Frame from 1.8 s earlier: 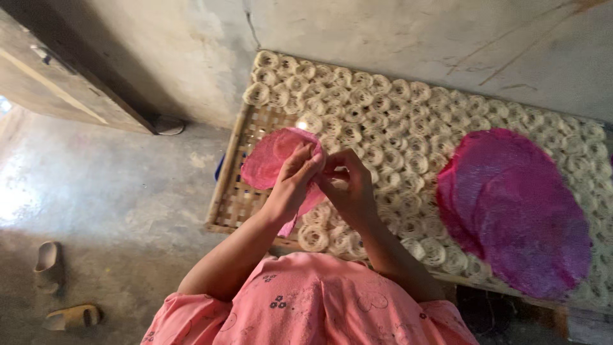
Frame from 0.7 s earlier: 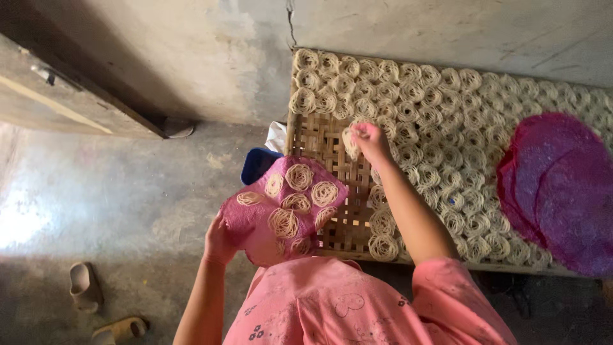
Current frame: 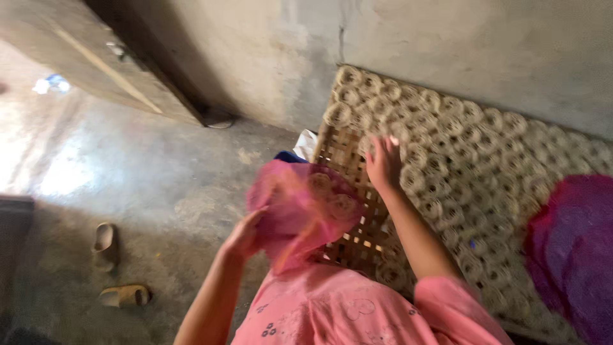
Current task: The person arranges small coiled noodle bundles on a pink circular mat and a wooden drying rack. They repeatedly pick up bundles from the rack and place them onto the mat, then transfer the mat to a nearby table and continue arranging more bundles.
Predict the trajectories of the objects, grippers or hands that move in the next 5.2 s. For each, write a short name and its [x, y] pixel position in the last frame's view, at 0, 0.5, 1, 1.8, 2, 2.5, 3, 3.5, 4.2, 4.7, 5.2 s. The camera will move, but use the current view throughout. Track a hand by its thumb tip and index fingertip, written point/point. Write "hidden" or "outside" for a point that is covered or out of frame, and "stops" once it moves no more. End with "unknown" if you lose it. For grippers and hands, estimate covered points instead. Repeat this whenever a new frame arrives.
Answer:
round pink mesh mat: [300, 211] [346, 157] [337, 222] [335, 225] [342, 220] [342, 219] [338, 220] [338, 216] [334, 215] [344, 220] [309, 199]
coiled noodle bundle: hidden hidden [360, 198] [360, 200] [376, 194] [350, 143] [355, 139] stops
coiled noodle bundle: hidden hidden [300, 209] [303, 210] [304, 210] [305, 211] [312, 204] [342, 201] [335, 131] [334, 138] [334, 138]
coiled noodle bundle: hidden hidden hidden hidden hidden hidden hidden hidden [333, 187] [365, 187] [403, 185]
left hand: [268, 208]/[284, 208] [318, 152]/[339, 150] [278, 223]/[281, 215] [323, 191]/[318, 184] [325, 188]/[318, 181] [297, 196]/[294, 201] [295, 200]/[303, 202] [301, 198]/[311, 200] [287, 214]/[293, 214] [321, 202]/[329, 195] [261, 191]/[274, 188]
right hand: [368, 154]/[375, 140] [384, 150]/[374, 142] [403, 241]/[398, 227] [359, 206]/[360, 199] [386, 184]/[385, 187] [354, 137]/[353, 128] [335, 158]/[338, 158] [347, 197]/[342, 195] [342, 133]/[342, 120] [337, 199]/[342, 193] [414, 180]/[409, 178]

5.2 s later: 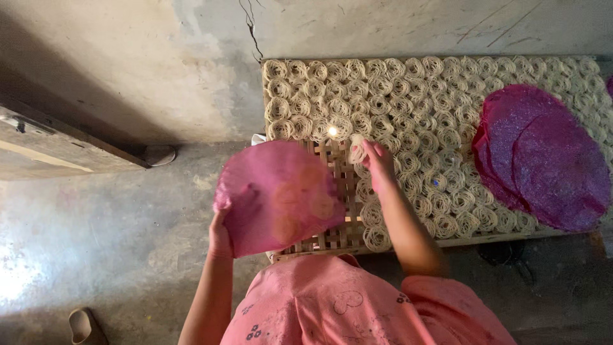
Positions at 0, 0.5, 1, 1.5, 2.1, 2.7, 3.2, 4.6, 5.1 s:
round pink mesh mat: [278, 196] [276, 202] [281, 199] [295, 172] [301, 171] [269, 177] [269, 182] [262, 182] [272, 188]
coiled noodle bundle: [357, 150] [338, 146] [339, 153] stops
coiled noodle bundle: hidden hidden hidden hidden [325, 163] [341, 169] [341, 173] stops
coiled noodle bundle: hidden hidden hidden hidden hidden [275, 195] [279, 199] [354, 197] [343, 197]
left hand: [227, 207]/[240, 198] [235, 215]/[248, 214] [268, 207]/[274, 201] [304, 181]/[309, 169] [304, 170]/[312, 161] [238, 179]/[243, 175] [249, 200]/[252, 195] [229, 191]/[239, 200] [256, 236]/[259, 230]
right hand: [365, 142]/[360, 142] [345, 148]/[352, 137] [287, 209]/[290, 199] [317, 167]/[316, 163] [335, 160]/[330, 160] [349, 167]/[347, 168] [345, 173]/[364, 156] [353, 196]/[358, 191] [350, 202]/[364, 189]

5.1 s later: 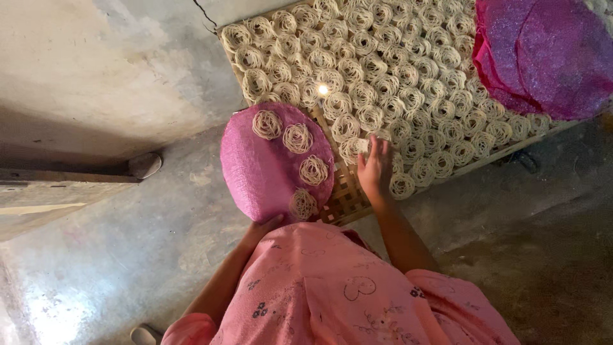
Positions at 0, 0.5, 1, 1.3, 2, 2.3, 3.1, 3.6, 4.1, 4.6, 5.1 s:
round pink mesh mat: [276, 163] [266, 162] [266, 165] [270, 168] [260, 158] [257, 162] [259, 181] [256, 173] [253, 157] [206, 176] [192, 182]
coiled noodle bundle: [303, 203] [311, 201] [342, 190] [364, 173] stops
coiled noodle bundle: [313, 170] [300, 179] [321, 180] [317, 183] [330, 187] [317, 190] [386, 199] [385, 179] [366, 190] stops
coiled noodle bundle: [298, 138] [294, 143] [298, 144] [295, 145] [294, 149] [294, 160] [295, 183] [293, 182] [292, 171] [313, 143] [312, 112]
coiled noodle bundle: [267, 125] [268, 126] [269, 128] [266, 126] [270, 125] [273, 134] [278, 153] [281, 153] [278, 145] [237, 156] hidden
left hand: [279, 216]/[277, 208] [295, 203]/[301, 196] [275, 215]/[278, 205] [263, 213]/[272, 211] [277, 192]/[279, 191] [275, 199]/[285, 192] [250, 201]/[249, 197] [247, 188]/[253, 183] [252, 182]/[261, 168] [197, 193]/[202, 180] [187, 198]/[194, 184]
right hand: [362, 153]/[374, 137] [314, 198]/[313, 192] [355, 184]/[353, 180] [374, 170]/[374, 164] [310, 182]/[313, 172] [310, 179]/[304, 178] [382, 196]/[381, 191] [356, 185]/[362, 172] [292, 169]/[291, 173] [324, 134]/[319, 132] [317, 113]/[315, 96]

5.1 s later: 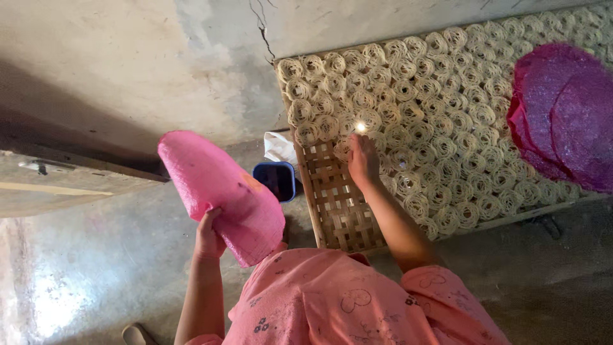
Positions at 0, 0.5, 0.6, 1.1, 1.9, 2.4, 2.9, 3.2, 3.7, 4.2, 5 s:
round pink mesh mat: [225, 196] [251, 185] [253, 188] [255, 209] [218, 202] [218, 200] [357, 187] [571, 200] [609, 121] [574, 123] [573, 99]
coiled noodle bundle: hidden hidden hidden [309, 193] [351, 177] [350, 176] [347, 173] stops
left hand: [218, 210]/[226, 199] [239, 207]/[248, 206] [242, 208]/[251, 205] [233, 211]/[242, 204] [196, 208]/[203, 198] [198, 202]/[206, 192] [343, 183]/[342, 171] [580, 183]/[579, 172] [609, 117]/[576, 106] [540, 122]/[527, 103] [531, 102]/[524, 86]
right hand: [351, 151]/[353, 136] [276, 190]/[280, 175] [282, 190]/[283, 179] [321, 187]/[315, 190] [358, 175]/[363, 167] [360, 180]/[365, 166] [460, 261]/[464, 254] [515, 326]/[517, 323] [586, 310]/[588, 309] outside [606, 116]/outside

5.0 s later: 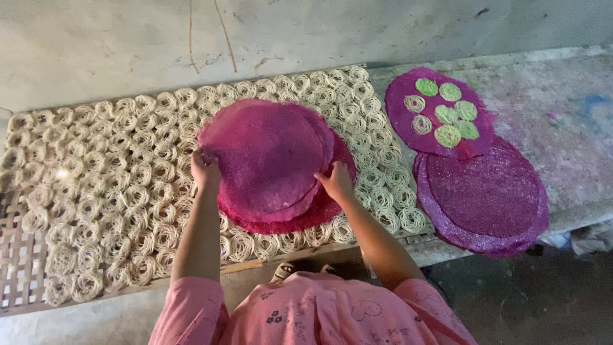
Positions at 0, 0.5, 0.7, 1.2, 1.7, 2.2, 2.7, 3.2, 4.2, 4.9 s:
round pink mesh mat: [266, 155] [288, 164] [288, 169] [293, 168] [377, 132] [400, 181] [495, 143] [451, 194] hidden hidden
stack of magenta mesh mats: [278, 168] [284, 168] [284, 173] [289, 173] [368, 133] [394, 185] [497, 149] [457, 198] [481, 201] [486, 194]
round red mesh mat: [285, 218] [285, 218] [244, 209] [244, 207] [272, 177] [360, 191] [373, 172] [386, 175] [470, 198] [482, 189]
stack of purple mesh mats: [482, 196] [482, 196] [482, 196] [482, 196] [482, 196] [482, 196] [482, 196] [477, 201] [470, 209] [477, 203]
left hand: [217, 157]/[205, 142] [212, 178]/[200, 169] [222, 186]/[207, 177] [227, 181]/[220, 175] [230, 175]/[229, 168] [368, 131]/[382, 122] [426, 206]/[424, 171] [407, 191]/[412, 175] [453, 194]/[443, 172] [452, 185]/[410, 165]
right hand: [311, 172]/[333, 159] [330, 169]/[341, 166] [334, 173]/[348, 165] [337, 173]/[359, 159] [410, 122]/[411, 102] [381, 148]/[414, 96] [574, 167]/[601, 143] [491, 212]/[515, 203] [525, 209]/[532, 203] [541, 189]/[522, 197]

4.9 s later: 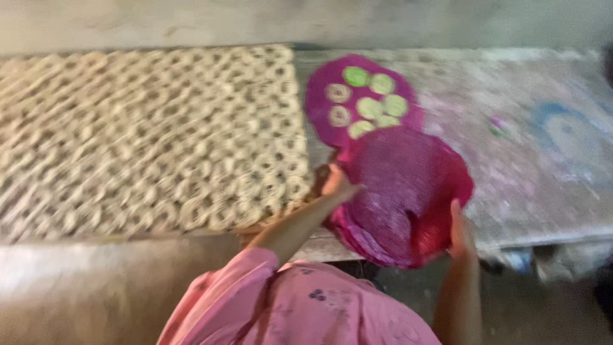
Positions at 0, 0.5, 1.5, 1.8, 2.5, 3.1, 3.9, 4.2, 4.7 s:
stack of magenta mesh mats: [397, 199] [372, 189] outside outside outside outside stops
round red mesh mat: [404, 195] [389, 185] outside outside outside outside stops
stack of purple mesh mats: [391, 209] [347, 197] outside outside outside outside outside stops
left hand: [365, 186]/[330, 161] [357, 187]/[357, 171] [456, 270]/[457, 258] [502, 245]/[507, 235] outside outside/[607, 93] [588, 163]/[582, 152] [585, 174]/[571, 172] outside/[612, 174]
right hand: [454, 201]/[443, 209] [393, 168]/[396, 165] outside outside outside outside outside outside outside

